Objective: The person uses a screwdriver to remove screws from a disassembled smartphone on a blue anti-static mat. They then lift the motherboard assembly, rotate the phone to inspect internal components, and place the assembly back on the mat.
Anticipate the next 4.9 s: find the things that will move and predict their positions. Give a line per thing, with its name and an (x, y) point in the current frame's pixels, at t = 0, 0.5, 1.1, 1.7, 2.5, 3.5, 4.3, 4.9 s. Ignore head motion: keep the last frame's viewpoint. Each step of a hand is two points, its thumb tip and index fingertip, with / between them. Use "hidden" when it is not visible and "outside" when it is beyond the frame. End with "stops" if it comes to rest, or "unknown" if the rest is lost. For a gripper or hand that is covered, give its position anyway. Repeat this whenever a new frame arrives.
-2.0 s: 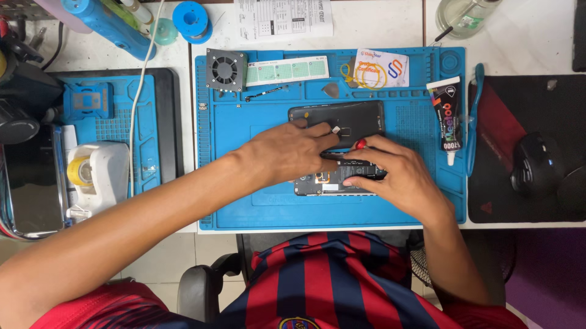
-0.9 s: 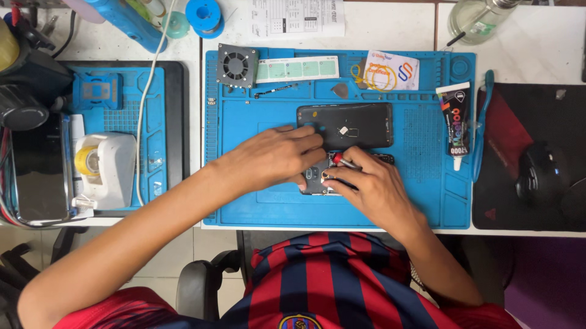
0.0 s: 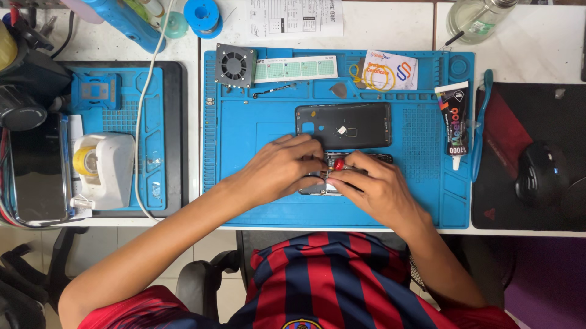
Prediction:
red-capped silver screwdriver: (341, 165) (363, 165) (356, 164) (350, 167) (328, 172) (329, 169) (335, 158) (386, 137)
left hand: (318, 185)/(321, 172) (318, 172)/(322, 167) (319, 168)/(323, 163) (315, 166)/(321, 161) (323, 169)/(322, 159) (316, 169)/(329, 161) (314, 169)/(326, 164) (330, 168)/(334, 152)
right hand: (332, 185)/(333, 174) (347, 174)/(343, 164) (336, 170)/(337, 162) (334, 171)/(330, 165) (328, 169)/(313, 154) (319, 171)/(320, 152) (328, 170)/(333, 136) (370, 137)/(408, 98)

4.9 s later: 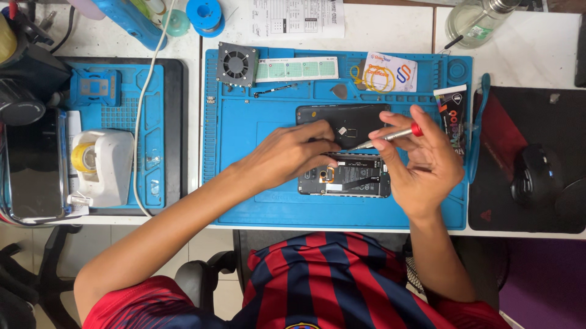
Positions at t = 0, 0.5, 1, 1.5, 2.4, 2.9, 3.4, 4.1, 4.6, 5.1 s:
red-capped silver screwdriver: (390, 137) (399, 135) (404, 133) (409, 131) (361, 135) (353, 150) (355, 148) (356, 150) (355, 159) (351, 161)
left hand: (333, 168)/(336, 152) (347, 155)/(346, 146) (351, 152)/(351, 143) (348, 150)/(349, 140) (303, 192)/(319, 156) (304, 178)/(331, 167) (305, 168)/(336, 168) (323, 165)/(340, 168) (311, 166)/(342, 163) (312, 165)/(331, 159)
right hand: (374, 137)/(413, 99) (386, 128)/(431, 92) (394, 128)/(439, 96) (400, 125)/(448, 94) (364, 155)/(347, 153) (337, 198)/(342, 162) (339, 200)/(347, 163) (338, 199)/(350, 163) (337, 187)/(343, 172) (334, 186)/(336, 170)

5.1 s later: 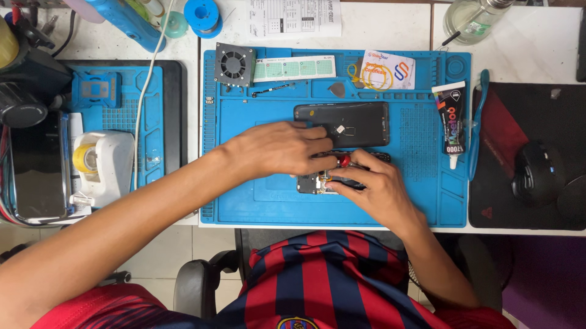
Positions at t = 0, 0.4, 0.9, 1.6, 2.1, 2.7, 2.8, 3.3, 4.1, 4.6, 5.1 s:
red-capped silver screwdriver: (348, 161) (359, 154) (374, 145) (329, 144) (318, 147) (307, 152) (305, 152) (303, 152) (308, 148) (304, 150) (301, 155)
small black motherboard cover plate: (307, 182) (291, 181) (274, 169) (250, 144) stops
left hand: (309, 165)/(328, 159) (283, 163)/(300, 157) (249, 161)/(262, 154) (287, 189)/(288, 150) (302, 195)/(297, 144) (300, 196)/(293, 147) (300, 197)/(292, 146) (300, 197)/(290, 147) stops
right hand: (332, 186)/(333, 170) (338, 182)/(341, 163) (351, 173)/(357, 153) (326, 166)/(325, 160) (324, 165)/(316, 162) (321, 168)/(318, 165) (319, 169)/(315, 166) (315, 170)/(316, 164) (323, 166)/(322, 162) stops

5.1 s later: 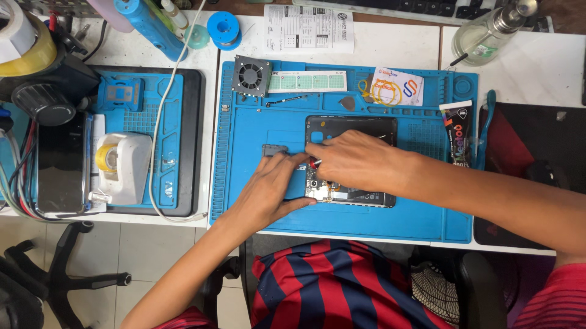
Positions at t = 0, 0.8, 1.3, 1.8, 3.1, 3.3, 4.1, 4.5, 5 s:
red-capped silver screwdriver: (317, 163) (315, 162) (324, 159) hidden (348, 130) (362, 118) (380, 162) (378, 163) (413, 159)
fingerprint sensor with orange flex cable: (334, 180) (334, 180) (334, 180) (338, 175) (333, 135) stops
left hand: (313, 205)/(305, 155) (312, 205)/(306, 156) (313, 205)/(306, 156) (314, 203)/(307, 155) (312, 204)/(307, 154) (314, 204)/(309, 154) (314, 205)/(316, 149) (314, 207)/(316, 148) (314, 207)/(315, 155)
right hand: (335, 177)/(339, 169) (333, 176)/(325, 171) (342, 174)/(324, 168) (344, 165)/(341, 156) (345, 151)/(347, 143) (356, 143)/(357, 133) (361, 212)/(364, 163) (361, 214)/(362, 163) (378, 212)/(398, 158)

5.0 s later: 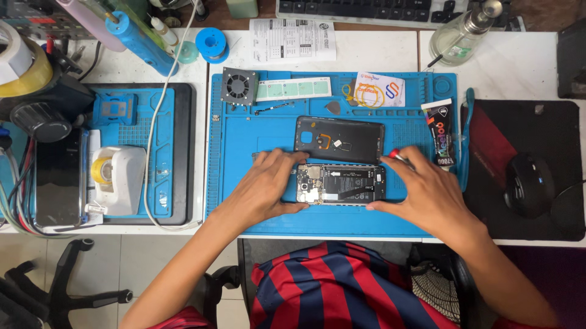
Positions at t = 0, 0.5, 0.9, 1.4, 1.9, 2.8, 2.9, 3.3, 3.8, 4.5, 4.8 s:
red-capped silver screwdriver: (399, 157) (398, 163) (398, 154) (399, 153) (399, 153) (395, 154) (394, 155) (395, 156) (396, 165) (413, 155) (412, 156)
opened smartphone body: (341, 185) (342, 185) (343, 184) (345, 185) (345, 185) (344, 185) (345, 185) (350, 184) (339, 163) (341, 163) (347, 166)
left hand: (306, 210)/(303, 158) (305, 209)/(305, 149) (306, 207)/(311, 149) (306, 208)/(312, 147) (305, 208)/(313, 151) (310, 213)/(314, 151) (313, 213)/(316, 152) (317, 209)/(324, 145) (306, 184)/(322, 143) (301, 154)/(365, 136) (308, 158)/(376, 139)
right hand: (370, 212)/(385, 158) (379, 214)/(386, 164) (377, 213)/(385, 162) (376, 212)/(385, 166) (376, 214)/(384, 167) (371, 214)/(381, 164) (374, 214)/(381, 163) (373, 212)/(385, 164) (347, 209)/(380, 168) (412, 171)/(405, 152) (413, 175)/(404, 156)

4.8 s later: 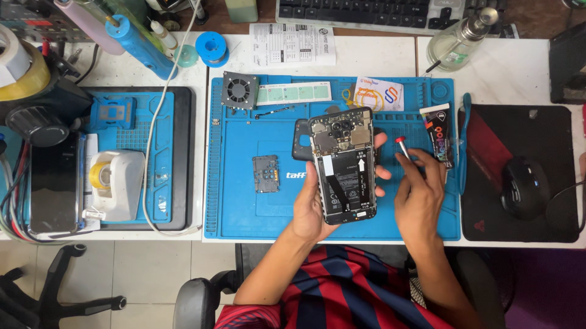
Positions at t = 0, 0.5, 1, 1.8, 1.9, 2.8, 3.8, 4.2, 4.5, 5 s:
red-capped silver screwdriver: (407, 155) (416, 140) stops
opened smartphone body: (343, 165) (350, 164) (354, 166) (356, 165) (357, 165) (360, 165) (353, 170) (348, 170) (349, 171) (354, 170)
left hand: (306, 157)/(372, 139) (315, 162)/(368, 151) (325, 170)/(351, 149) (331, 176)/(355, 152) (332, 176)/(355, 152) (335, 177)/(357, 150) (320, 164)/(376, 147) (316, 168)/(367, 154) (318, 167)/(368, 149) (322, 175)/(354, 162)
right hand: (408, 175)/(399, 156) (396, 161)/(398, 155) (355, 156)/(357, 149) (356, 161)/(361, 152) (359, 162)/(363, 153) (361, 164)/(368, 155) (451, 217)/(466, 210) (442, 213)/(456, 205) (433, 204)/(448, 198) (343, 171)/(348, 161)

